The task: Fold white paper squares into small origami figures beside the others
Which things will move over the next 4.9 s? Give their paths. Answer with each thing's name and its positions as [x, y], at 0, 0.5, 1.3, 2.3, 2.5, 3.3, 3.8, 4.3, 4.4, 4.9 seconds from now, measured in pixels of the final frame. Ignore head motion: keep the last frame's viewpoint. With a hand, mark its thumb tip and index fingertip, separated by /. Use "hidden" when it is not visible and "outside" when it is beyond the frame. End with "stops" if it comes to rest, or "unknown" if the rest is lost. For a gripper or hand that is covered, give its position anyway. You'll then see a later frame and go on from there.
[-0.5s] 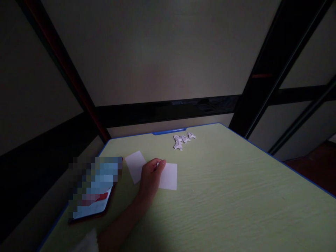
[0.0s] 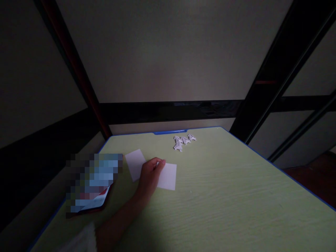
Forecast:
white paper sheet: [166, 176] [167, 176] [178, 184] [179, 182] [180, 177] [161, 167] [165, 170] [167, 166] [169, 164] [174, 167]
left hand: [166, 161]/[165, 169] [166, 162]/[165, 169] [174, 169]/[171, 179] [172, 167]/[169, 175] [168, 163]/[167, 170] [156, 157]/[154, 166] [163, 160]/[157, 168] [166, 161]/[161, 167] [168, 162]/[165, 166] [167, 160]/[168, 168]

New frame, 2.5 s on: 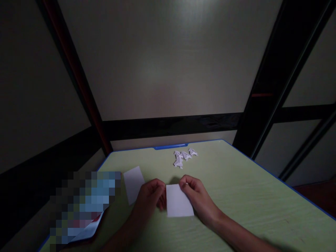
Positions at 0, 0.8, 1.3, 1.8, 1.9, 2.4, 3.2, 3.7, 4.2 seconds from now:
white paper sheet: [178, 200] [158, 189] [162, 192] [164, 187] [166, 185] [172, 188] [172, 189] [172, 190] [171, 194]
left hand: [166, 184]/[165, 192] [153, 177]/[151, 187] [161, 180]/[155, 190] [163, 181]/[159, 189] [166, 183]/[163, 188] [164, 181]/[166, 189] [172, 189]/[172, 190] [175, 191]/[170, 193] [175, 201]/[170, 195]
right hand: [179, 181]/[182, 189] [176, 187]/[174, 189] [172, 202]/[168, 197] [172, 194]/[175, 195] [174, 188]/[178, 189] [177, 183]/[182, 188] [178, 183]/[182, 190] [172, 192]/[180, 182] [170, 195]/[175, 194]

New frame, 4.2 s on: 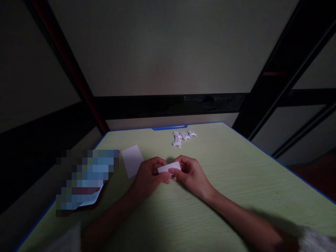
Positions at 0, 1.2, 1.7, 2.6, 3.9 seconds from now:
white paper sheet: [169, 169] [169, 172] [178, 169] [170, 185] [166, 169]
left hand: [173, 175]/[168, 170] [167, 165]/[168, 175] [170, 168]/[168, 179] [170, 168]/[164, 178] [162, 160]/[159, 165]
right hand: [168, 170]/[173, 169] [175, 165]/[174, 172] [181, 159]/[185, 168] [167, 175]/[176, 182] [170, 164]/[176, 177]

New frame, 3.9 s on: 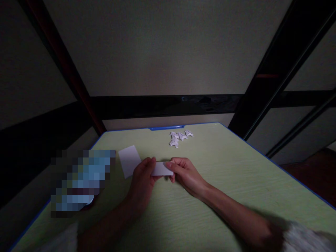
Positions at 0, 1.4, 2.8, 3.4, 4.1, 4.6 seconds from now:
white paper sheet: [162, 169] [170, 166] [160, 168] [170, 171] [176, 169] [176, 168]
left hand: [159, 159]/[155, 165] [167, 163]/[167, 168] [155, 156]/[152, 170] [167, 167]/[165, 167] [176, 175]/[171, 177] [176, 177]/[173, 173]
right hand: [166, 163]/[172, 176] [176, 154]/[178, 169] [169, 162]/[172, 175] [174, 163]/[180, 170] [174, 172]/[175, 162] [175, 172]/[176, 159]

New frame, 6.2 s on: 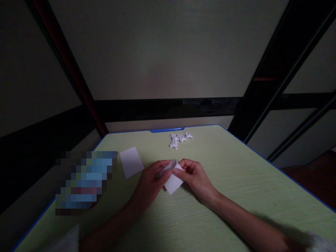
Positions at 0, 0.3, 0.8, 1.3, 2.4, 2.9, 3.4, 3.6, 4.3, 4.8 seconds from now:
white paper sheet: [172, 177] [171, 177] [164, 181] [171, 185] [172, 172] [170, 174] [169, 175] [168, 174] [172, 172] [178, 173]
left hand: [172, 172]/[173, 166] [168, 168]/[167, 164] [158, 162]/[151, 155] [173, 175]/[169, 166] [160, 169]/[167, 170] [169, 170]/[161, 157] [170, 171]/[170, 171] [166, 169]/[168, 170] [168, 172]/[172, 172] [170, 180]/[185, 172]
right hand: [172, 171]/[177, 174] [172, 170]/[175, 178] [166, 191]/[181, 195] [174, 166]/[179, 179] [180, 169]/[178, 168] [174, 170]/[179, 160] [175, 165]/[175, 176] [172, 169]/[175, 169] [177, 162]/[179, 174] [180, 163]/[184, 159]

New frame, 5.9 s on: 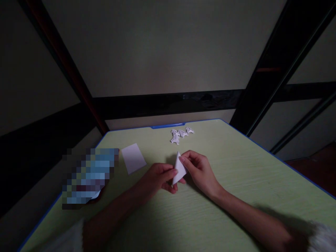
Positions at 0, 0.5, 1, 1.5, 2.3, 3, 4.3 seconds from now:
white paper sheet: [179, 169] [179, 170] [179, 170] [180, 173] [182, 175] [183, 175] [180, 177]
left hand: [180, 171]/[184, 178] [182, 176]/[184, 184] [182, 176]/[180, 186] [183, 178]/[181, 188] [184, 181]/[181, 191] [185, 181]/[181, 192] [183, 174]/[181, 186]
right hand: [179, 157]/[181, 164] [179, 158]/[180, 164] [179, 157]/[180, 164] [178, 160]/[180, 155] [179, 160]/[180, 161] [181, 160]/[181, 163] [174, 164]/[177, 164]

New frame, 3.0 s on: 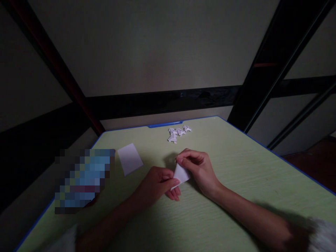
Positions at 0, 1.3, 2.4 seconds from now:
left hand: [182, 181]/[179, 191] [180, 173]/[179, 186] [177, 174]/[177, 186]
right hand: [177, 159]/[178, 162] [171, 164]/[174, 163] [176, 163]/[175, 164]

